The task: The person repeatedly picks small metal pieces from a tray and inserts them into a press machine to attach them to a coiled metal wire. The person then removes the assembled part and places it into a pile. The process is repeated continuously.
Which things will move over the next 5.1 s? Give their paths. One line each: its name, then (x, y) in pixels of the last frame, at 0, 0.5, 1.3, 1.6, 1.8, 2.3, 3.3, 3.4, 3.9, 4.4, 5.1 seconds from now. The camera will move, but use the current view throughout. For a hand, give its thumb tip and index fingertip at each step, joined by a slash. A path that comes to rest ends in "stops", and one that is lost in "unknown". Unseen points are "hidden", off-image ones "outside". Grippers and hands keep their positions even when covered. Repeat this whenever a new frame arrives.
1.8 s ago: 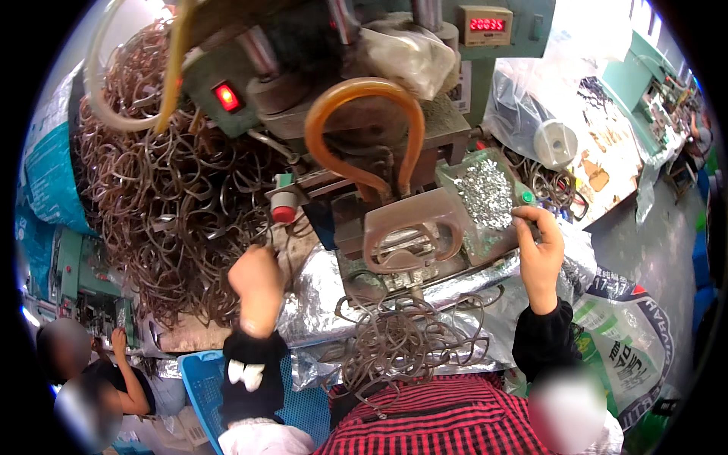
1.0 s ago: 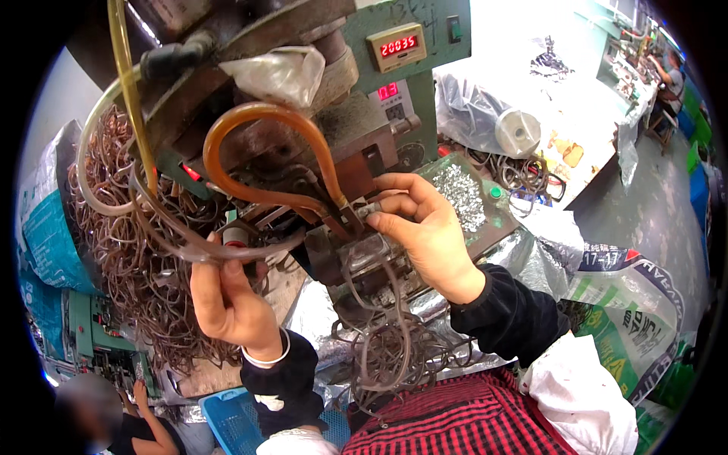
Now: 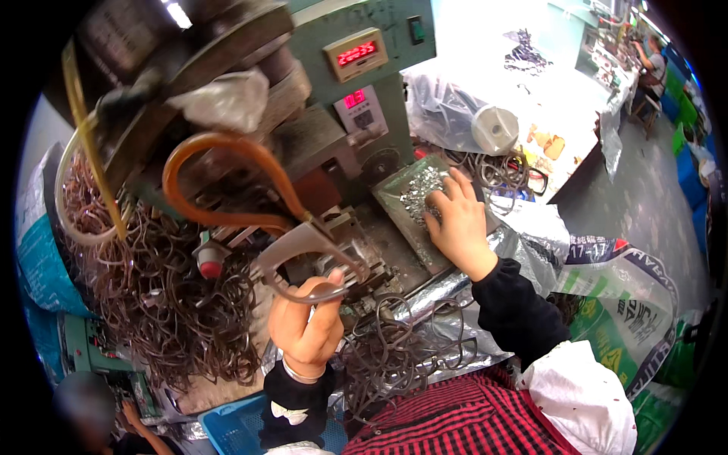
brown plastic eyeglass frame: (309, 264) (313, 270) (320, 278) (320, 278) (320, 278) (320, 278) (320, 278) (320, 278) hidden hidden hidden
brown plastic eyeglass frame: hidden hidden hidden hidden (237, 323) (243, 307) (173, 255) (171, 259) (171, 258) (306, 272) (313, 272)
left hand: (325, 291)/(336, 280) (327, 290)/(340, 280) (276, 275)/(272, 269) (265, 333)/(267, 325) (237, 333)/(230, 320) (241, 317)/(230, 306) (209, 286)/(195, 267) (211, 285)/(197, 267) (214, 282)/(195, 265) (323, 294)/(333, 288) (330, 296)/(342, 287)
right hand: (430, 214)/(433, 202) (433, 191)/(438, 190) (445, 212)/(444, 204) (497, 232)/(497, 226) (464, 242)/(463, 233) (350, 245)/(350, 209) (364, 225)/(374, 188) (362, 239)/(368, 199) (338, 256)/(342, 210) (433, 203)/(435, 181) (431, 197)/(431, 189)

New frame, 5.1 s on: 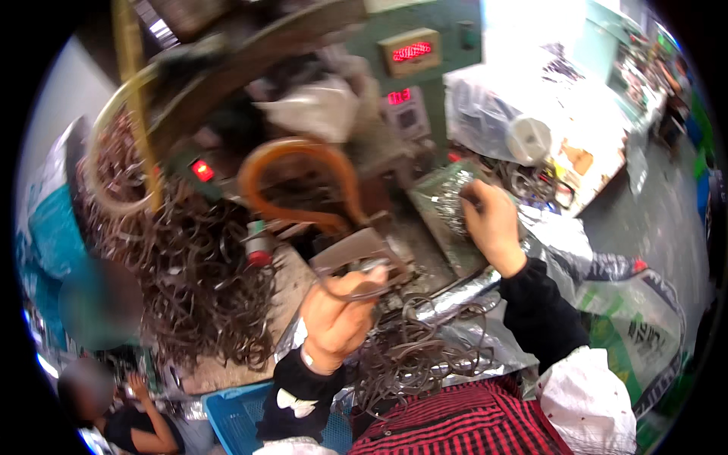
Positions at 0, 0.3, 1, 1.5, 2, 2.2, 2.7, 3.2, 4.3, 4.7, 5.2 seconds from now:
brown plastic eyeglass frame: (355, 264) (374, 261) (374, 261) (374, 261) hidden hidden hidden hidden hidden hidden hidden
brown plastic eyeglass frame: hidden hidden (256, 271) (261, 283) (265, 406) (260, 291) (379, 433) (257, 354) (338, 248) (329, 229) (350, 225)
left hand: (361, 290)/(375, 282) (333, 330)/(331, 311) (251, 267)/(250, 267) (230, 264)/(231, 259) (190, 361)/(237, 360) (184, 271)/(226, 277) (361, 415)/(375, 427) (251, 371)/(241, 343) (356, 285)/(374, 269) (359, 283)/(372, 270) (361, 278)/(376, 264)
right hand: (466, 202)/(467, 193) (473, 207)/(471, 199) (492, 223)/(491, 216) (392, 234)/(390, 199) (380, 246)/(383, 201) (376, 246)/(381, 200) (424, 219)/(426, 185) (483, 236)/(489, 220) (486, 171)/(484, 172) (489, 172)/(490, 168) (442, 207)/(435, 196)

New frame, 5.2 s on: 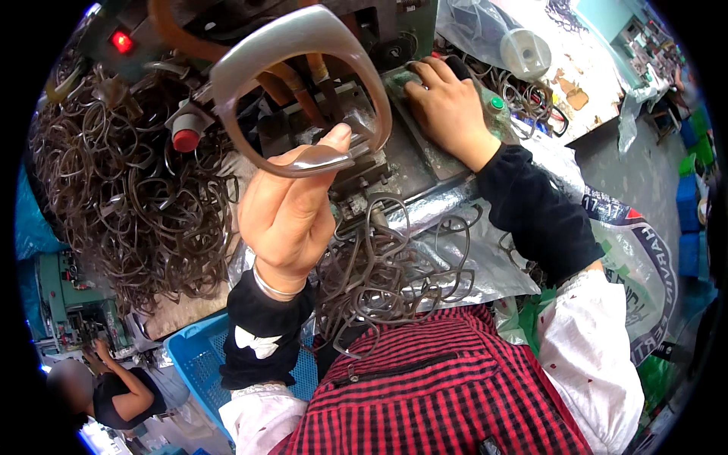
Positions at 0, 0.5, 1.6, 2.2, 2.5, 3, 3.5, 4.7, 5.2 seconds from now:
brown plastic eyeglass frame: (301, 91) (292, 104) (205, 294) (281, 356) (277, 364) (538, 278) hidden hidden hidden
silver foil sheet: (444, 245) (444, 245) (444, 245) (444, 245) (444, 245) (444, 245) (466, 230) (417, 242) (391, 250)
white and green woven sack: (620, 267) (620, 267) (620, 267) (620, 267) (620, 267) (616, 313) (594, 273) stops
left hand: (315, 169)/(335, 144) (318, 175)/(327, 159) (231, 277)/(218, 254) (278, 317)/(241, 321) (287, 321)/(249, 330) (441, 312)/(472, 284) (353, 317)/(354, 292) (365, 333)/(364, 312) (393, 327)/(396, 303)
right hand: (419, 103)/(412, 89) (459, 100)/(460, 91) (368, 124)/(362, 77) (339, 148)/(342, 79) (424, 128)/(423, 81) (627, 233)/(610, 239) (527, 271)/(533, 273) (632, 213)/(617, 213) (390, 289)/(379, 262)

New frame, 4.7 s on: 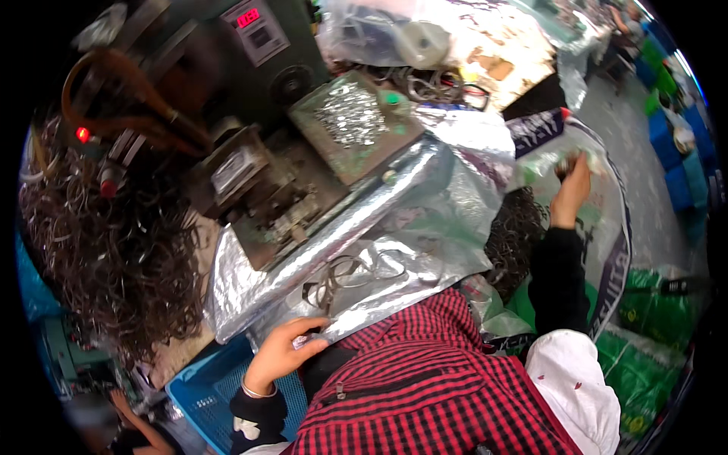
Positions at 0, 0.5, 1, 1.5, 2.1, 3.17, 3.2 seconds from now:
silver foil sheet: (381, 256) (361, 270) (363, 266) (355, 273) stops
left hand: (327, 344)/(325, 324) (360, 336)/(358, 313) (275, 330)/(272, 318) (154, 321)/(151, 316) (130, 323)/(127, 319) (157, 354)/(150, 357) (161, 359)/(156, 364)
right hand: (584, 158)/(569, 165) (350, 301)/(334, 277) (485, 255)/(480, 237) unknown

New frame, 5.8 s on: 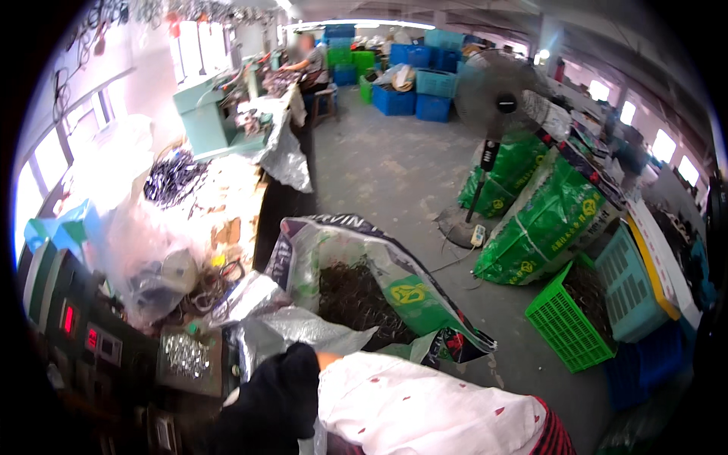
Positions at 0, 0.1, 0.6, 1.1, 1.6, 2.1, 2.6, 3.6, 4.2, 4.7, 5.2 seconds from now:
left hand: (196, 437)/(181, 426) outside/(168, 451) outside unknown

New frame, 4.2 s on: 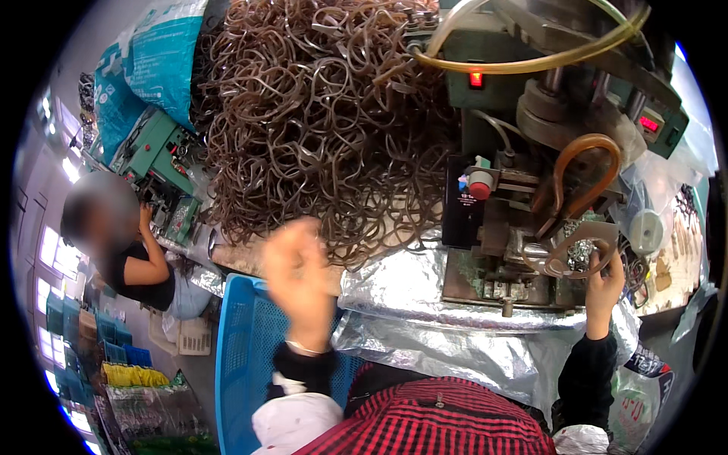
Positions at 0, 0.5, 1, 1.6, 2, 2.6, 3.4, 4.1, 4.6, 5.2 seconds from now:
brown plastic eyeglass frame: hidden (394, 218) (390, 186) (389, 128) (392, 127) (465, 230) (548, 257) (548, 257) (548, 257) hidden
brown plastic eyeglass frame: hidden hidden hidden hidden hidden hidden hidden (397, 217) (407, 175) (510, 223)
left hand: (315, 240)/(316, 230) (397, 216)/(387, 211) (391, 212)/(391, 195) (442, 177)/(442, 146) (447, 192)/(455, 167) (502, 260)/(531, 258) (393, 198)/(394, 181) (382, 218)/(382, 204) (423, 190)/(416, 152) (505, 254)/(526, 257)
right hand: (596, 256)/(601, 244) (596, 269)/(598, 262) (553, 231)/(560, 212) (535, 236)/(551, 203) (546, 260)/(563, 211) (583, 246)/(589, 243) (596, 239)/(597, 233) (578, 265)/(579, 251) (541, 234)/(557, 199) (577, 256)/(583, 251)

